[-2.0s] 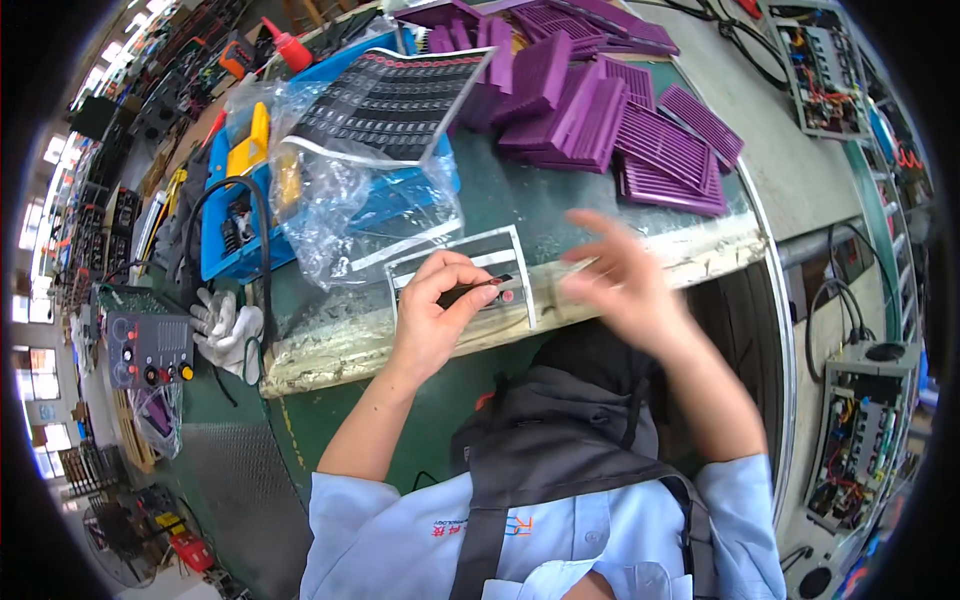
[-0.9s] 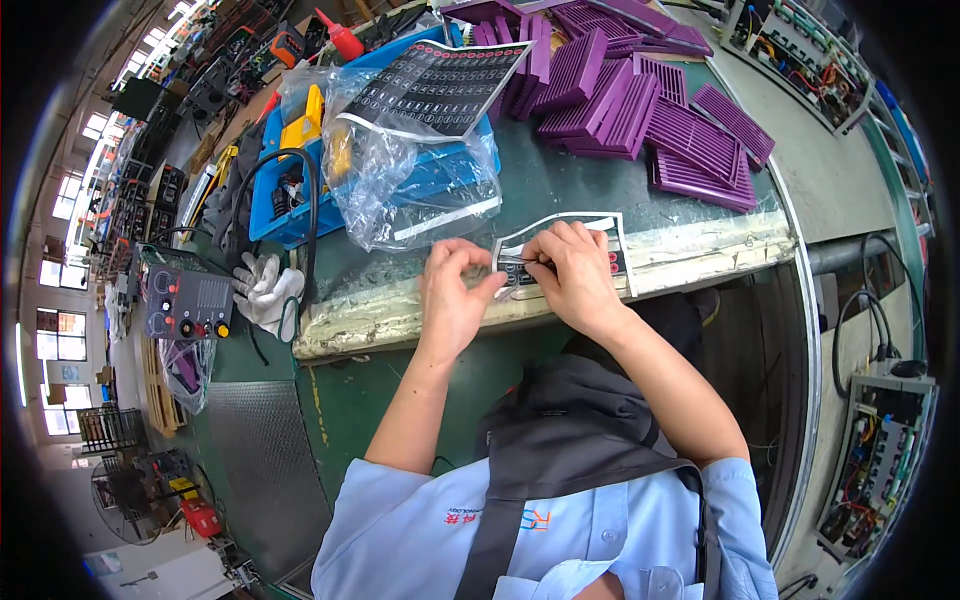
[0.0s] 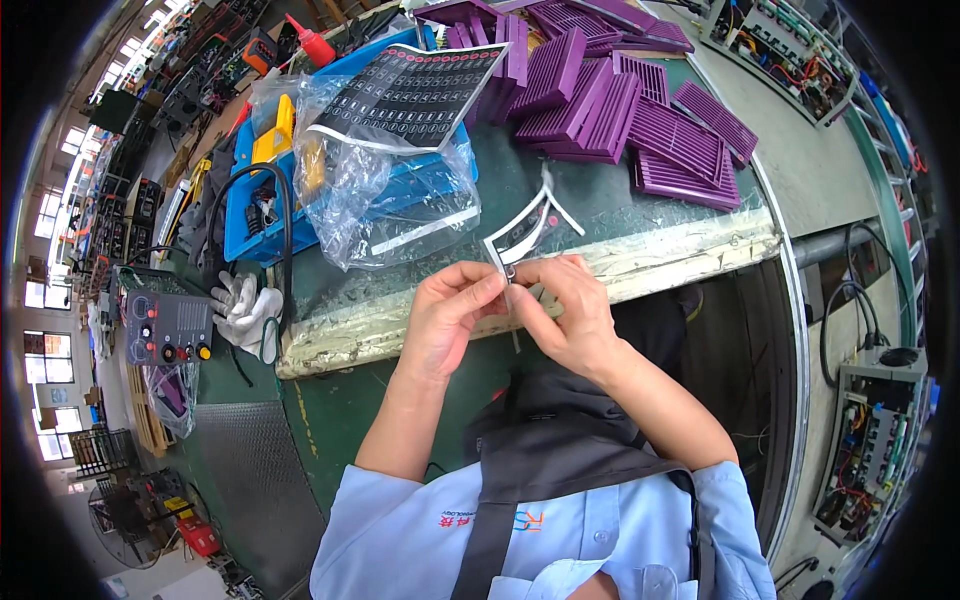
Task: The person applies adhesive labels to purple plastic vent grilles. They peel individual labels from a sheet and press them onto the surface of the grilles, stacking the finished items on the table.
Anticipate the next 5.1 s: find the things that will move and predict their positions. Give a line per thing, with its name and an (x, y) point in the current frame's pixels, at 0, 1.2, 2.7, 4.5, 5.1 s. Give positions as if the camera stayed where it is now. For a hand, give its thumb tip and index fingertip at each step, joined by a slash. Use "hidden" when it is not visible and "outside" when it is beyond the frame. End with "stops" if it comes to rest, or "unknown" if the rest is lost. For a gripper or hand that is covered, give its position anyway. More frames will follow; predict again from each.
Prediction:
small label sheet with white backing: (528, 235) (522, 237) (470, 241) (431, 258) (431, 258)
black label strip with red button: (528, 240) (533, 241) (538, 281) (638, 277) (540, 290)
black label strip with red button: hidden hidden (481, 253) (402, 302) (402, 302)
left hand: (491, 278)/(497, 277) (491, 286)/(498, 286) (402, 258)/(403, 261) (634, 271)/(631, 260) (550, 272)/(545, 241)
right hand: (511, 297)/(521, 282) (505, 296)/(522, 291) (604, 292)/(602, 302) (658, 290)/(668, 280) (682, 174)/(701, 111)

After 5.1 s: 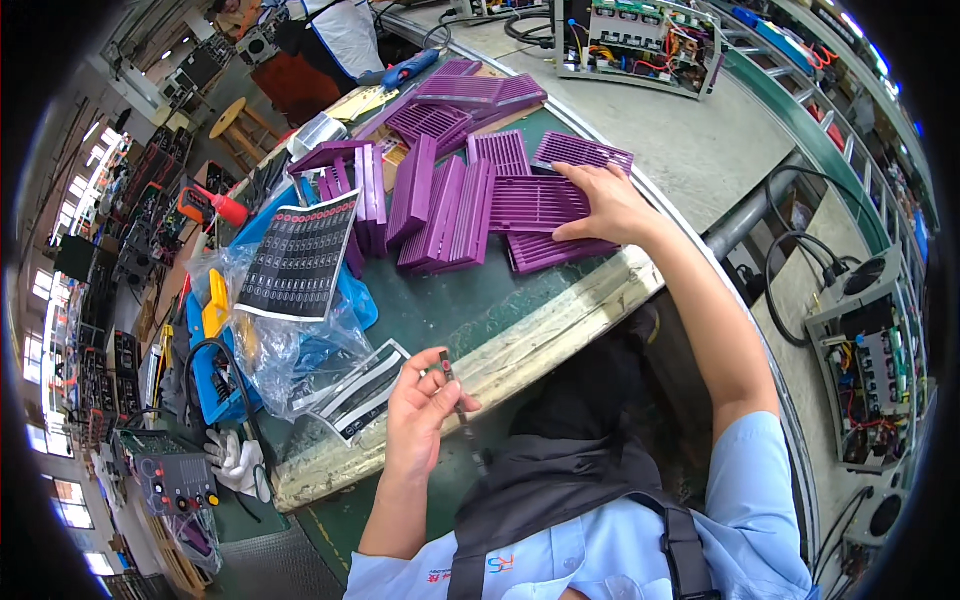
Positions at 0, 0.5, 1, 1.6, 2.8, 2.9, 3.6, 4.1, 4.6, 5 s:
black label strip with red button: (456, 396) (427, 380) (426, 379) (439, 382) (518, 337) (519, 336) (517, 336) (496, 352) (474, 366) (473, 366)
purple plastic vent grille: (540, 204) (520, 324) (470, 360) (476, 339) (474, 332) (474, 332) (472, 331) (466, 332) stops
left hand: (453, 382)/(446, 353) (437, 387)/(439, 359) (424, 386)/(419, 361) (455, 381)/(452, 363) (510, 368)/(515, 355) (510, 368)/(515, 355) (513, 364)/(516, 354) (488, 380)/(488, 362) (455, 397)/(457, 384) (456, 396)/(459, 383)
right hand: (561, 233)/(563, 161) (549, 288)/(555, 312) (527, 337)/(517, 287) (525, 371)/(520, 291) (552, 351)/(547, 331) (553, 351)/(547, 331) (542, 349)/(536, 331) (544, 344)/(539, 333) stops

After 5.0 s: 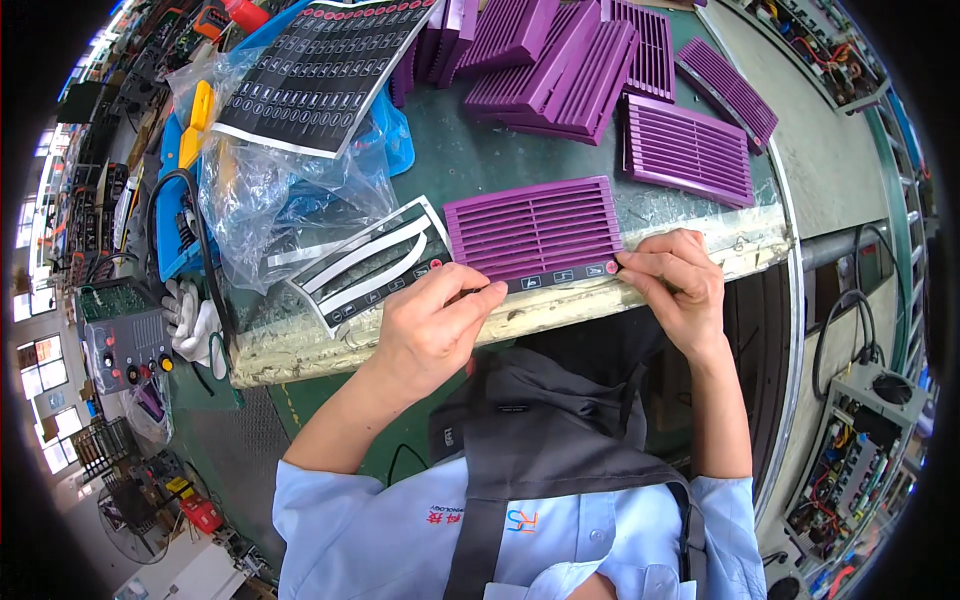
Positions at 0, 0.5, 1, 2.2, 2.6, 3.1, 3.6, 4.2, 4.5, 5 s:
small label sheet with white backing: (370, 264) (370, 264) (370, 264) (370, 264) (370, 264) (370, 264) (369, 287) (385, 296) stops
black label strip with red button: (540, 280) (539, 284) (547, 285) (700, 85) stops
black label strip with red button: (384, 291) (384, 291) (384, 291) (384, 291) (384, 291) (384, 291) (413, 282) (427, 291) (430, 289) (419, 286)
purple plastic vent grille: (534, 232) (533, 238) (540, 239) (718, 78) stops
purple plastic vent grille: (689, 150) (689, 150) (689, 150) (665, 172) (579, 249) (529, 223) (534, 211) stops
left hand: (488, 300)/(502, 287) (468, 307)/(494, 286) (403, 294)/(402, 267) (380, 304)/(370, 278) (605, 336)/(577, 254) (315, 300)/(295, 296) (351, 336)/(346, 331) (383, 344)/(374, 336) (387, 345)/(379, 340) (376, 342)/(360, 323)
right hand: (625, 274)/(625, 259) (626, 273)/(627, 258) (572, 287)/(572, 177) (656, 235)/(688, 123) (615, 244)/(651, 187) (558, 273)/(554, 171) (380, 372)/(380, 324) (406, 348)/(396, 332) (415, 346)/(403, 328) (412, 364)/(407, 331)

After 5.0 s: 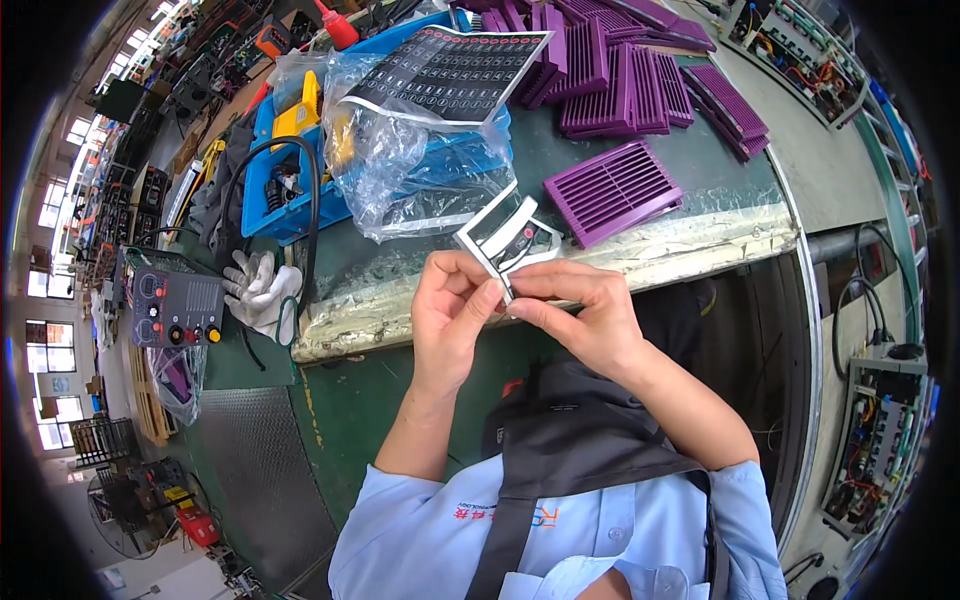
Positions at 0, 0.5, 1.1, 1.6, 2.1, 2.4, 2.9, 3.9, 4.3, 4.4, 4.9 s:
small label sheet with white backing: (507, 237) (508, 235) (511, 236) (506, 240) (499, 249) (469, 255) (416, 248) (398, 267) stops
black label strip with red button: (518, 252) (519, 251) (522, 252) (525, 250) (533, 265) (545, 264) (558, 252) (640, 283) (653, 298) (649, 290) (575, 296)
left hand: (490, 283)/(475, 269) (498, 284)/(476, 252) (499, 281)/(475, 246) (490, 281)/(468, 243) (476, 285)/(453, 238) (426, 286)/(403, 238) (355, 290)/(341, 258) (602, 338)/(598, 293) (628, 334)/(627, 304) (632, 333)/(629, 296) (652, 329)/(656, 309)
right hand: (517, 308)/(514, 279) (525, 288)/(513, 280) (516, 293)/(526, 292) (520, 293)/(528, 293) (528, 284)/(526, 302) (563, 263)/(555, 280) (635, 238)/(622, 256) (712, 302)/(699, 314) (688, 310)/(664, 270) (656, 313)/(639, 292) (670, 310)/(669, 310)

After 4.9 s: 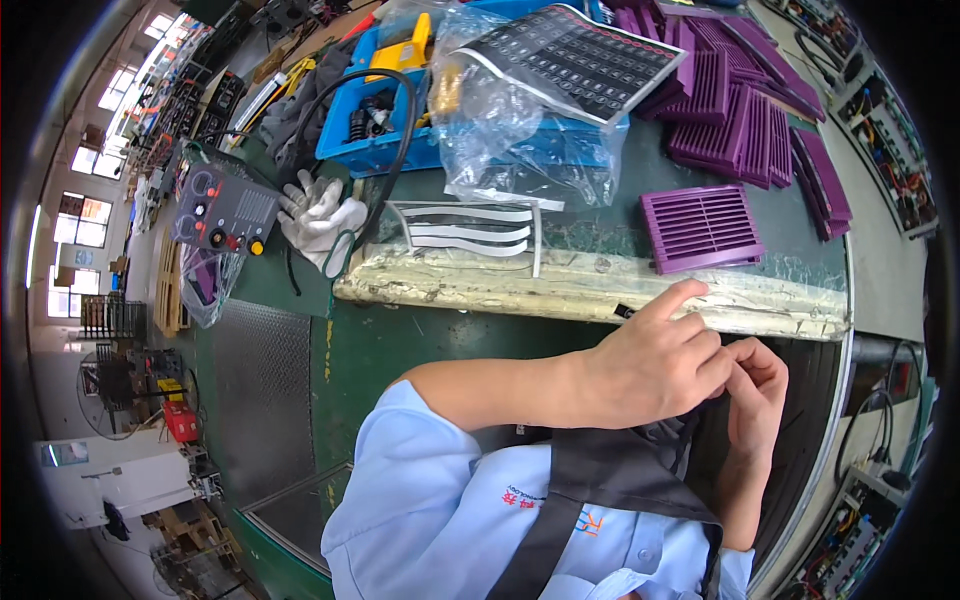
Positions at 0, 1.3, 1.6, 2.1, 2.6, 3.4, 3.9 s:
black label strip with red button: (630, 313) (712, 277) stops
left hand: (702, 375)/(712, 356) (685, 280)/(712, 270) stops
right hand: (720, 360)/(719, 360) (716, 299)/(751, 227) (717, 300)/(751, 227) (728, 308)/(741, 275) (726, 301)/(736, 274) (723, 300)/(732, 280) (724, 297)/(732, 283)

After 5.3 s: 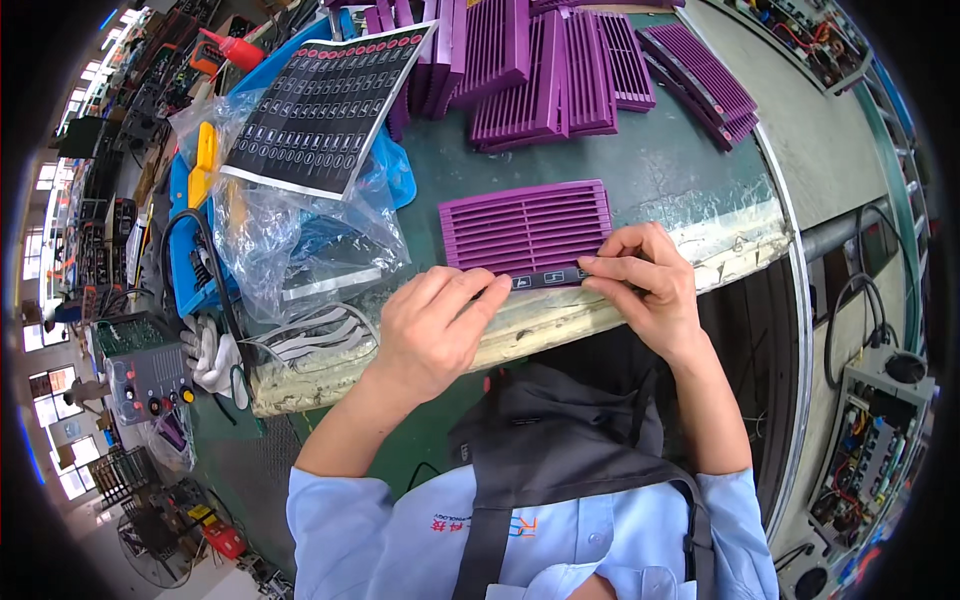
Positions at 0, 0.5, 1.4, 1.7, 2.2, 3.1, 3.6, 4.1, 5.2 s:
small label sheet with white backing: (312, 333) (312, 333) (312, 333) (312, 333) (312, 333) (312, 333) (325, 336) (210, 365) (313, 341)
purple plastic vent grille: (526, 234) (525, 233) (519, 243) (525, 242) (657, 92) (694, 72) stops
purple plastic vent grille: hidden hidden hidden hidden (547, 225) (547, 221) (566, 187) (540, 226) (540, 226)
white backing paper strip: (330, 283) (330, 283) (330, 283) (330, 283) (330, 283) (330, 283) (330, 283) (330, 283) (355, 266)
left hand: (477, 304)/(501, 280) (482, 310)/(503, 282) (450, 316)/(453, 278) (456, 306)/(444, 268) (454, 305)/(418, 251) (514, 293)/(517, 262) (309, 343)/(292, 333) (197, 358)/(222, 344) (347, 338)/(291, 295)
right hand: (590, 284)/(586, 262) (592, 286)/(587, 257) (554, 309)/(533, 276) (547, 296)/(553, 207) (642, 159)/(708, 98) (605, 258)/(602, 206) (620, 155)/(619, 156) (477, 303)/(453, 282) (398, 260)/(404, 258)

